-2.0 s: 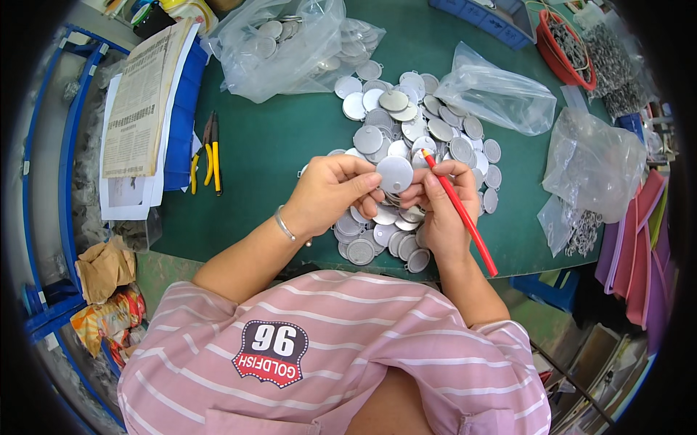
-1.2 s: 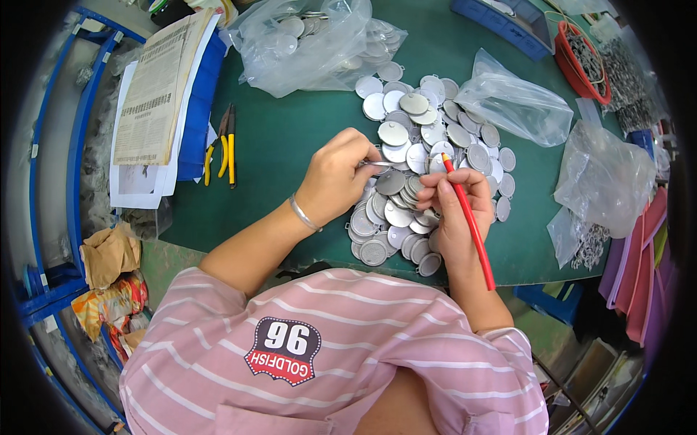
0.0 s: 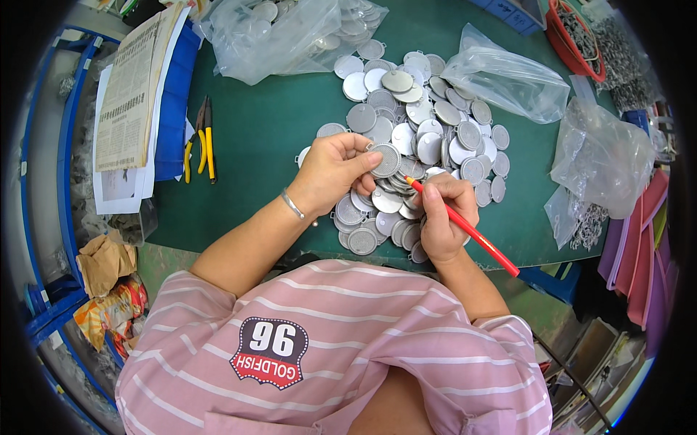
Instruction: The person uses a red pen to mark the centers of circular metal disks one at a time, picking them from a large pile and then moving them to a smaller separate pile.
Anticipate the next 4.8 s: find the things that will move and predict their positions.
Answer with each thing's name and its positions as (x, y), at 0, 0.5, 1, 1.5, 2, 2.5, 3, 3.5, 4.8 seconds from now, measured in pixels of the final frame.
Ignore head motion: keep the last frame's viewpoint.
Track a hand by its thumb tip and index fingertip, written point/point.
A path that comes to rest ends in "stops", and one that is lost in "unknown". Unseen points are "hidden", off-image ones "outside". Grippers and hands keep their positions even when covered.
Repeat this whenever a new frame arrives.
red pen: (463, 225) (457, 224) (457, 222) (460, 220) (430, 214) (452, 217) (468, 212) (467, 216) (463, 218)
silver metal disk: (383, 161) (384, 163) (385, 163) (385, 164) (387, 164) (399, 164) (373, 115) hidden hidden
silver metal disk: (331, 135) (331, 135) (331, 135) (331, 135) (331, 135) (331, 135) (331, 135) (333, 134) (384, 161)
left hand: (380, 156)/(379, 154) (380, 157)/(380, 155) (380, 158)/(380, 156) (382, 162)/(382, 158) (379, 154)/(386, 151) (375, 154)/(383, 154) (341, 111)/(346, 111) (343, 144)/(330, 117) (382, 153)/(381, 153)
right hand: (427, 187)/(433, 192) (419, 185)/(425, 191) (423, 182)/(430, 186) (425, 181)/(431, 178) (401, 184)/(415, 165) (419, 179)/(435, 164) (443, 167)/(444, 158) (438, 171)/(440, 163) (427, 184)/(432, 189)

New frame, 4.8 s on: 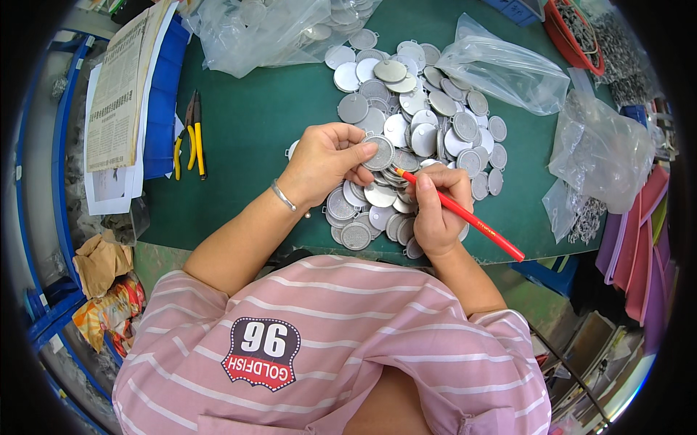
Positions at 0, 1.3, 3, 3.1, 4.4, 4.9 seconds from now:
red pen: (460, 212) (437, 208) (443, 203) (439, 203) (451, 209) (451, 210)
silver metal disk: hidden hidden (361, 138) (370, 141) (372, 153) (371, 154)
left hand: (375, 145)/(374, 145) (374, 149)/(375, 144) (354, 141)/(349, 131) (360, 144)/(356, 134) (377, 143)/(371, 145) (377, 144)/(371, 145)
right hand: (422, 177)/(427, 182) (401, 179)/(419, 157) (412, 162)/(424, 153) (407, 162)/(420, 153) (411, 175)/(416, 177) (409, 176)/(414, 178)

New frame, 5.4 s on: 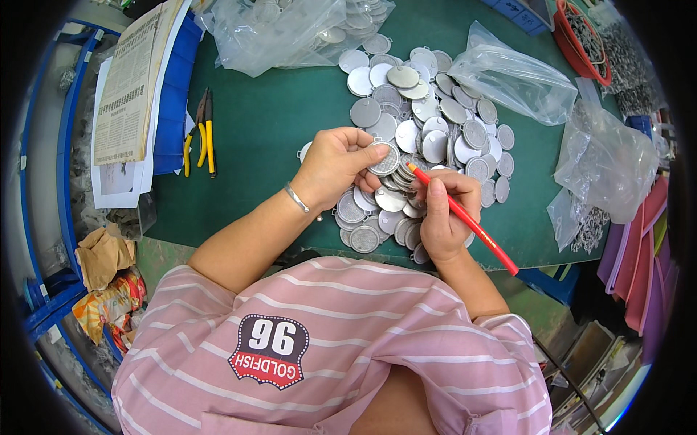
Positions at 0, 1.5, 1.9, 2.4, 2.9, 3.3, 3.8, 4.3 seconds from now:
red pen: (464, 216) (459, 220) (445, 216) (432, 209) (461, 224) (463, 227) (470, 204) (472, 207)
silver metal disk: (382, 159) (379, 159) (384, 157) (393, 159) (391, 158) (391, 158) (403, 175) hidden
left hand: (386, 147)/(382, 149) (382, 148)/(386, 141) (371, 141)/(384, 142) (384, 155)/(385, 140) (383, 157)/(381, 142) (380, 155)/(382, 141) (386, 160)/(388, 163) (288, 75)/(283, 55)
right hand: (431, 184)/(438, 177) (427, 183)/(428, 178) (415, 179)/(426, 169) (413, 179)/(421, 159) (427, 192)/(432, 195) (422, 189)/(427, 185) (436, 167)/(438, 158) (442, 169)/(441, 160)

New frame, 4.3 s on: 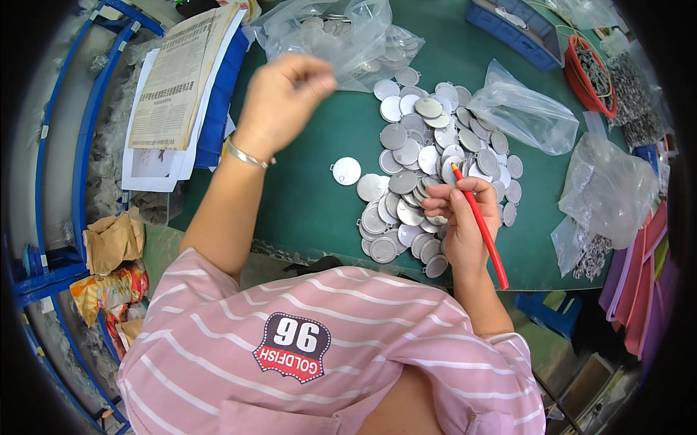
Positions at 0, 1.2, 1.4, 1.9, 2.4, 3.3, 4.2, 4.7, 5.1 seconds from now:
red pen: (481, 225) (480, 233) (477, 237) (470, 239) (474, 239) (474, 239) (470, 221) (488, 225) (485, 223)
silver metal disk: (346, 171) (405, 180) (404, 182) (405, 184) (406, 185) (406, 184) (425, 188) (330, 32) hidden
left hand: (333, 96)/(329, 77) (408, 177)/(404, 176) (407, 178)/(404, 176) (408, 179)/(406, 177) (408, 182)/(406, 178) (408, 181)/(405, 178) (408, 179)/(414, 181) (315, 45)/(316, 41) (363, 190)/(371, 174)
right hand: (458, 190)/(457, 182) (457, 201)/(458, 195) (451, 207)/(457, 209) (444, 209)/(447, 212) (448, 210)/(453, 212) (450, 209)/(456, 212) (443, 189)/(448, 182) (468, 188)/(467, 182) (463, 188)/(462, 182)

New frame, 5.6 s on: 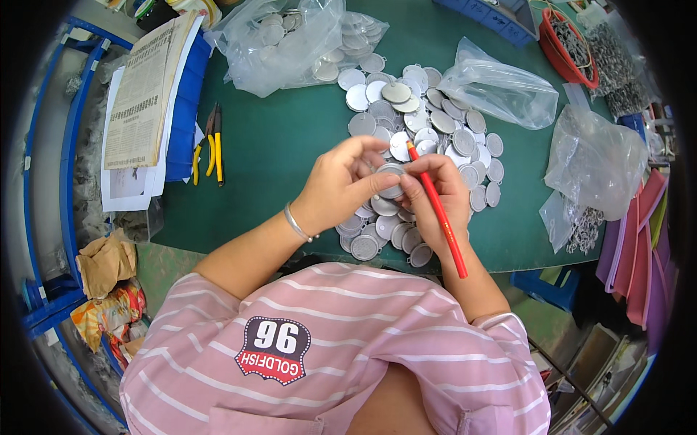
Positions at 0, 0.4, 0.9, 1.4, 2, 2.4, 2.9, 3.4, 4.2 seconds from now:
red pen: (438, 208) (451, 211) (458, 217) (451, 215) (453, 215) (453, 216) (427, 214) (469, 206) (460, 208)
silver metal disk: (390, 181) (377, 162) (377, 164) (378, 167) (380, 168) (379, 167) (384, 172) (337, 84) hidden
left hand: (389, 183)/(385, 165) (377, 156)/(373, 150) (376, 154)/(370, 153) (376, 157)/(370, 153) (379, 161)/(376, 152) (367, 149)/(381, 150) (371, 156)/(384, 157) (311, 92)/(316, 92) (354, 127)/(355, 116)
right hand: (407, 175)/(413, 167) (432, 177)/(436, 164) (424, 189)/(433, 191) (416, 187)/(423, 188) (418, 186)/(425, 186) (424, 185)/(430, 178) (398, 188)/(406, 174) (445, 168)/(448, 163) (439, 172)/(436, 155)

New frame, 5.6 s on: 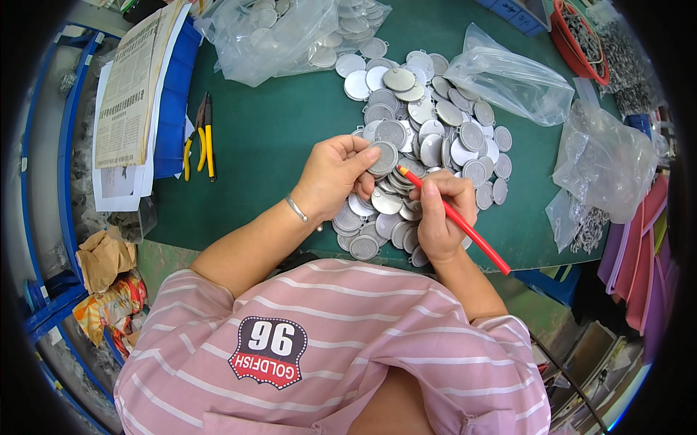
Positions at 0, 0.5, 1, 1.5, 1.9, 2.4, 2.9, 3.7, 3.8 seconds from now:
red pen: (455, 217) (455, 218) (457, 219) (451, 219) (454, 221) (448, 221) (444, 225) (419, 212) (416, 211)
right hand: (426, 183)/(432, 189) (428, 184)/(432, 189) (427, 183)/(432, 190) (419, 186)/(425, 191) (419, 187)/(426, 195) (412, 189)/(421, 195) (406, 193)/(416, 198) (393, 185)/(398, 175) (394, 185)/(399, 174)

